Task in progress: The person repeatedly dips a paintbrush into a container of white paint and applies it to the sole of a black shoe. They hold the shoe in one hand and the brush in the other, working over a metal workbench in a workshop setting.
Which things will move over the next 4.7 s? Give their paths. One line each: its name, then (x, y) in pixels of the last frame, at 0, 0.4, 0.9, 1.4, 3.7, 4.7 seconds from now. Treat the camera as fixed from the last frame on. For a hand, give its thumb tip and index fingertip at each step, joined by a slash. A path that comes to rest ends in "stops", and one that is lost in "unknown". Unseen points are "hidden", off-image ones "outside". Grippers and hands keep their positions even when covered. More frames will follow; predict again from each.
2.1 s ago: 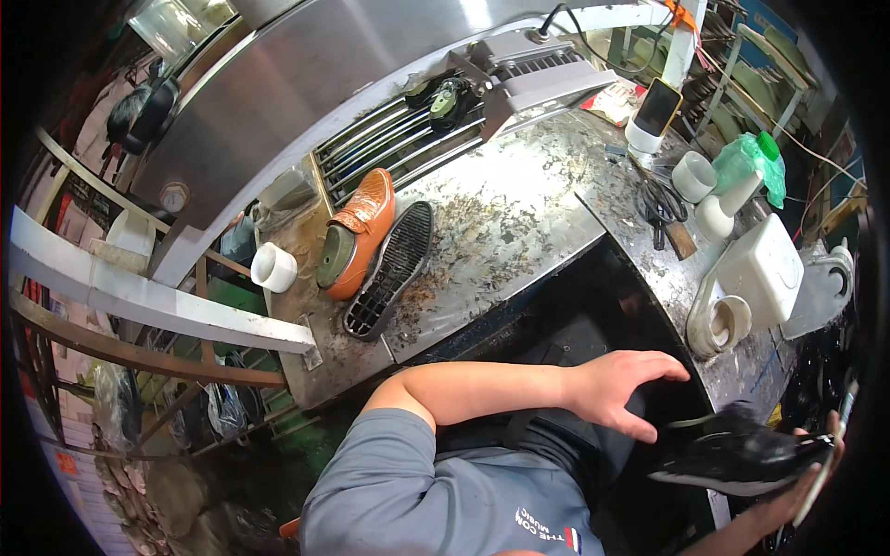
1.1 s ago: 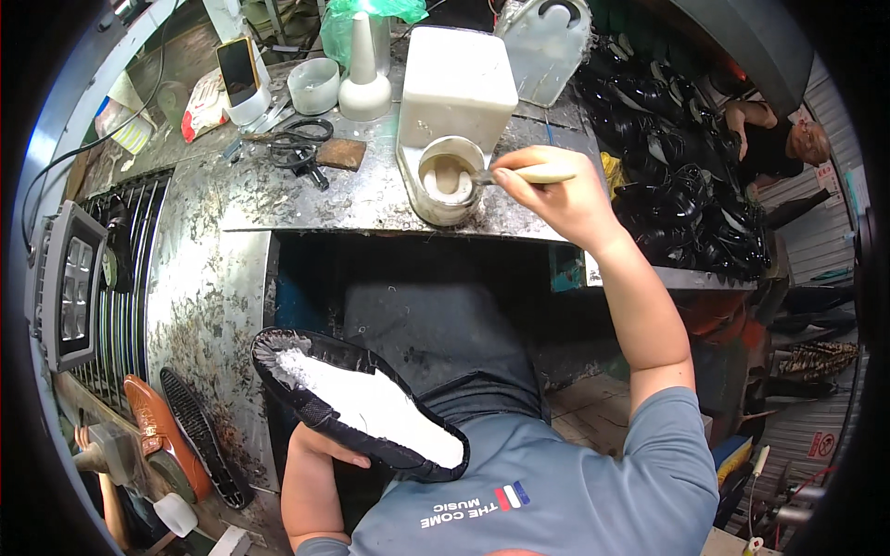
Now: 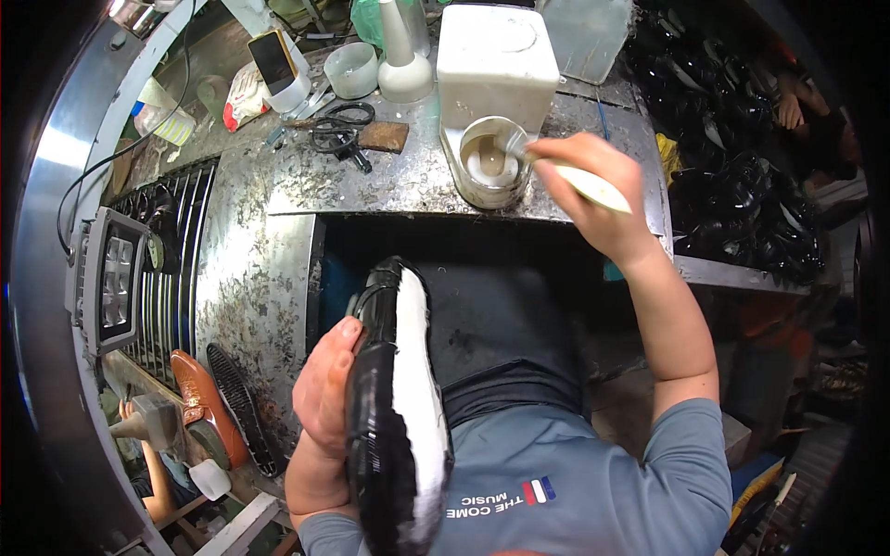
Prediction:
paintbrush with pale handle: (567, 172) (550, 235) (516, 285) (550, 376) (517, 325) (567, 151)
glossy black shoe: (399, 410) (382, 377) (389, 376) (370, 365) (400, 371) (393, 372)
left hand: (365, 363)/(325, 316) (365, 407)/(382, 391) (382, 435)/(414, 420) (339, 368)/(353, 347) (408, 439)/(429, 364) (362, 403)/(386, 347)
right hand: (536, 172)/(535, 152) (528, 254)/(516, 223) (475, 299)/(470, 274) (515, 400)/(501, 380) (470, 337)/(463, 324) (536, 154)/(534, 144)

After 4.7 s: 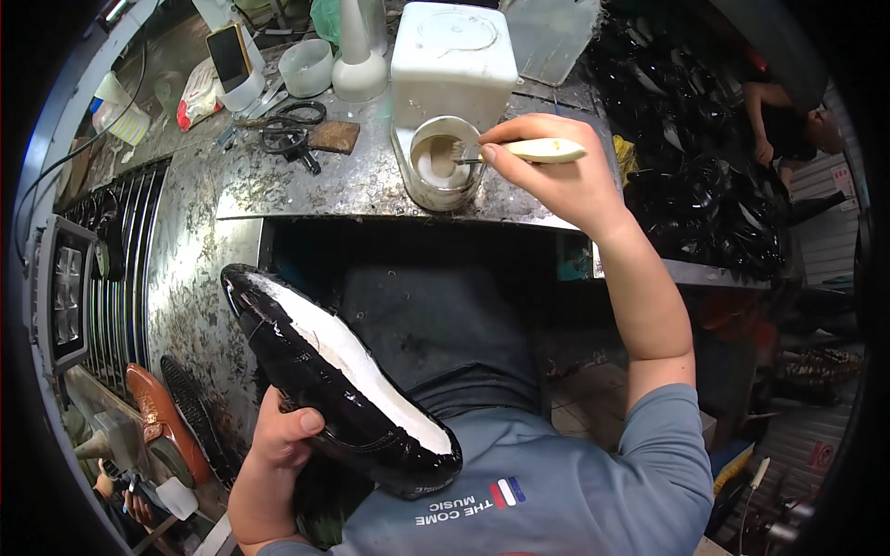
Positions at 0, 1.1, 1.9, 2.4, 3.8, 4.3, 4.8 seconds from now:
paintbrush with pale handle: (523, 152) (512, 171) (466, 336) (508, 398) (436, 365) (435, 351) (522, 262)
glossy black shoe: (345, 382) (301, 397) (342, 376) (331, 369) (339, 434) (360, 426) (305, 390)
left hand: (315, 417)/(336, 356) (286, 396)/(315, 347) (298, 402)/(325, 355) (271, 366)/(313, 333) (368, 338)/(432, 320) (361, 378)/(438, 371) (256, 379)/(306, 324)
right hand: (490, 155)/(489, 144) (491, 176)/(490, 160) (418, 355)/(416, 336) (460, 423)/(450, 414) (403, 419)/(397, 419) (422, 396)/(412, 396) (543, 284)/(505, 256)

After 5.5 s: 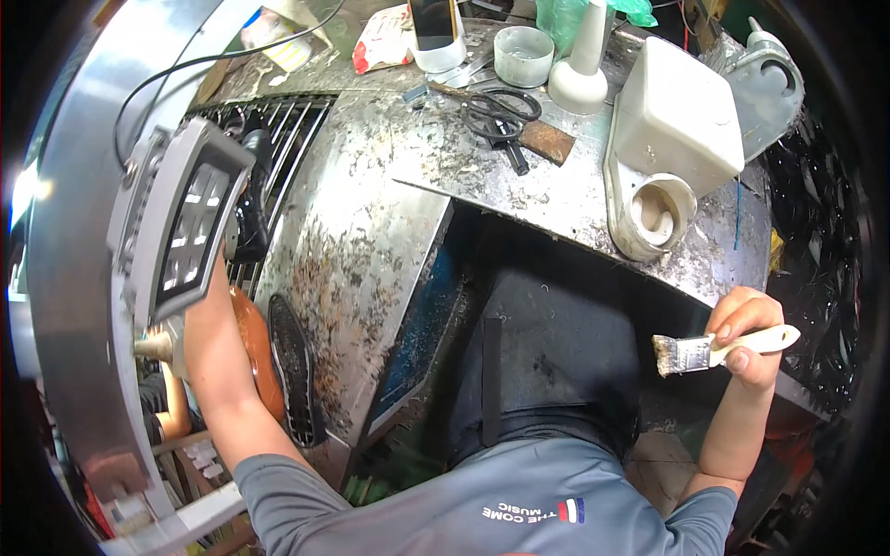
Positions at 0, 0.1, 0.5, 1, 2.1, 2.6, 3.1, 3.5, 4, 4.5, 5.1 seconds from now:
paintbrush with pale handle: (726, 349) (722, 345) (703, 305) (724, 341) (853, 269) (838, 279) (797, 301) (680, 343) (763, 297) (699, 230) (729, 268)
glossy black shoe: (250, 192) (250, 188) (253, 168) (237, 168) hidden (243, 172) stops
glossy black shoe: hidden hidden hidden hidden hidden hidden hidden (587, 446) (493, 410) (481, 410) (473, 386)
left hand: (230, 182)/(215, 178) (233, 177)/(213, 177) (250, 159)/(222, 160) (225, 184)/(201, 182) (555, 386)/(557, 351) (567, 382)/(568, 347) (632, 419)/(651, 307) (544, 480)/(603, 424) (470, 470)/(513, 417) (465, 464)/(501, 398) (505, 451)/(513, 388)
right hand: (733, 364)/(719, 337) (729, 359)/(716, 335) (705, 320)/(696, 301) (731, 362)/(719, 331) (847, 273)/(856, 253) unknown

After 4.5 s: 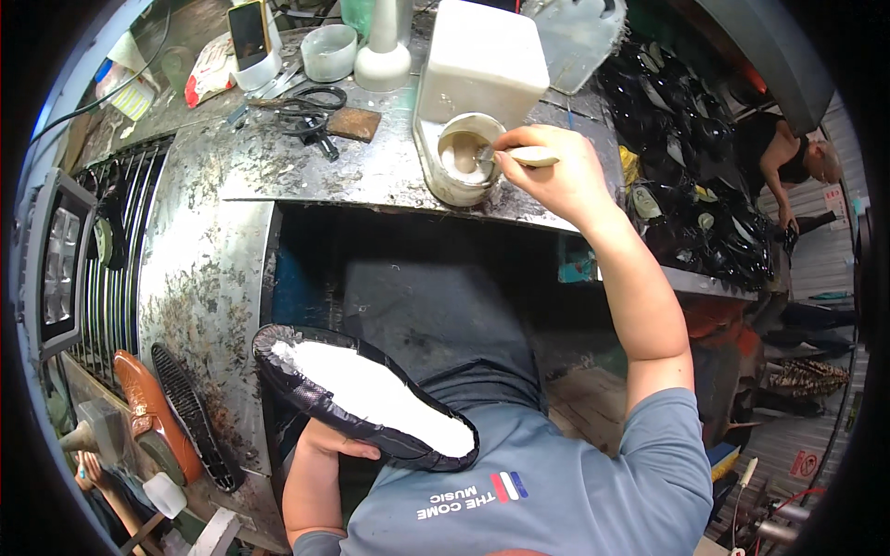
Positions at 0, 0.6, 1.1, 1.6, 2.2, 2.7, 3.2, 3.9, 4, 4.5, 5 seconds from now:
paintbrush with pale handle: (520, 156) (559, 176) (547, 176) (500, 293) (533, 364) (551, 402) (562, 408) (541, 364) (532, 360) (510, 368) (553, 193)
glossy black shoe: (367, 398) (340, 371) (364, 420) (373, 392) (358, 378) (343, 362) (356, 378) (362, 366) (363, 367) (372, 383) (360, 377)
left hand: (376, 457)/(381, 380) (399, 428)/(378, 362) (344, 374)/(316, 329) (356, 436)/(390, 423) (328, 393)/(349, 374) (310, 340)/(285, 293) (347, 356)/(312, 296) (416, 460)/(407, 376) (410, 460)/(406, 374) (364, 448)/(388, 360) (330, 423)/(356, 345)
right hand: (507, 159)/(509, 147) (534, 165)/(532, 149) (526, 181)/(527, 156) (474, 312)/(465, 279) (508, 388)/(493, 364) (528, 431)/(506, 404) (543, 443)/(523, 413) (507, 380)/(475, 363) (501, 375)/(471, 359) (485, 379)/(458, 367) (519, 211)/(510, 184)

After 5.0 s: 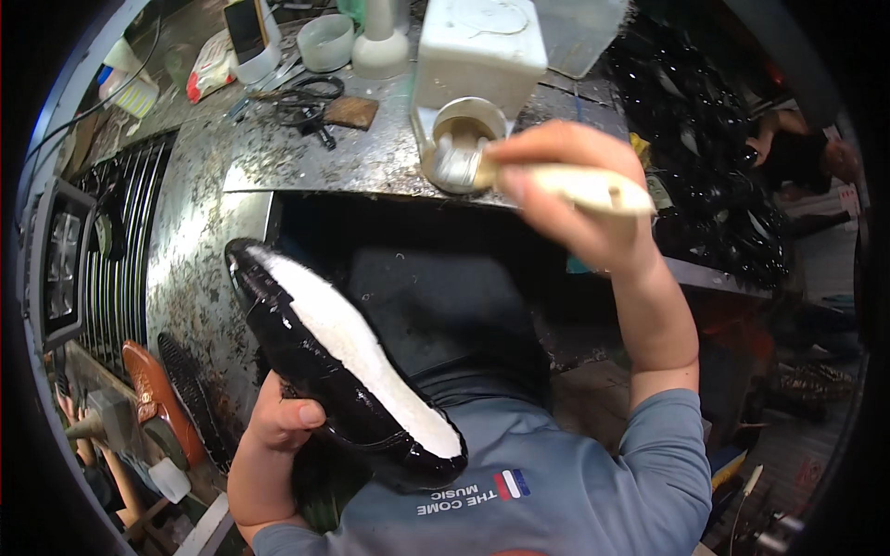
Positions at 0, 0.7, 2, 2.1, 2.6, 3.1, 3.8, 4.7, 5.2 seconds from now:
paintbrush with pale handle: (542, 179) (535, 155) (520, 420) (524, 423) (523, 413) (455, 355) (476, 293) (535, 232) (512, 224)
glossy black shoe: (348, 368) (339, 359) (336, 354) (339, 354) (373, 371) (334, 427) (350, 383) (123, 237) (117, 227)
left hand: (315, 413)/(347, 336) (291, 391)/(317, 328) (281, 356)/(320, 320) (274, 352)/(321, 318) (325, 314)/(385, 292) (346, 275)/(407, 250) (318, 309)/(388, 282) (123, 220)/(103, 224) (108, 217)/(86, 222)
right hand: (505, 199)/(497, 170) (510, 153)/(512, 134) (474, 436)/(461, 423) (478, 440)/(463, 428) (470, 430)/(451, 424) (424, 406)/(410, 405) (455, 334)/(435, 313) (549, 244)/(532, 227) (519, 241)/(497, 217)

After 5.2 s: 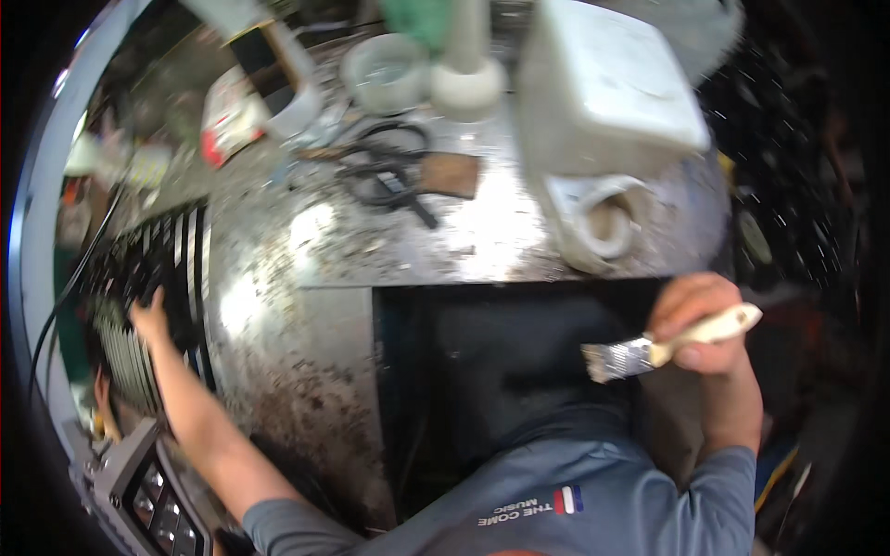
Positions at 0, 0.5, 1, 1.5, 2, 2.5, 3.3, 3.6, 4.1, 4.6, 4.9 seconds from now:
paintbrush with pale handle: (673, 345) (791, 297) (805, 264) (759, 321) (658, 341) (665, 225) (688, 249) (685, 260) (666, 441) (669, 476) (674, 502)
glossy black shoe: hidden (782, 262) (781, 259) (674, 413) (488, 488) (507, 464) (489, 449) (515, 513) (550, 518) (543, 514) (523, 505)
left hand: (157, 288)/(133, 296) (244, 310)/(223, 284) (438, 416)/(424, 383) (570, 438)/(570, 456) (457, 546)/(449, 431) (468, 496)/(510, 424) (524, 491)/(512, 432) (511, 467)/(497, 445) (519, 534)/(564, 548) (513, 526)/(557, 537) (484, 496)/(513, 500)
right hand: (680, 366)/(658, 334) (764, 291)/(788, 278) (773, 262)/(808, 254) (735, 353)/(737, 292) (634, 369)/(636, 331) (649, 229)/(652, 213) (670, 247)/(669, 227) (663, 260)/(666, 237) (640, 458)/(647, 443) (641, 497)/(639, 484) (651, 520)/(641, 510)

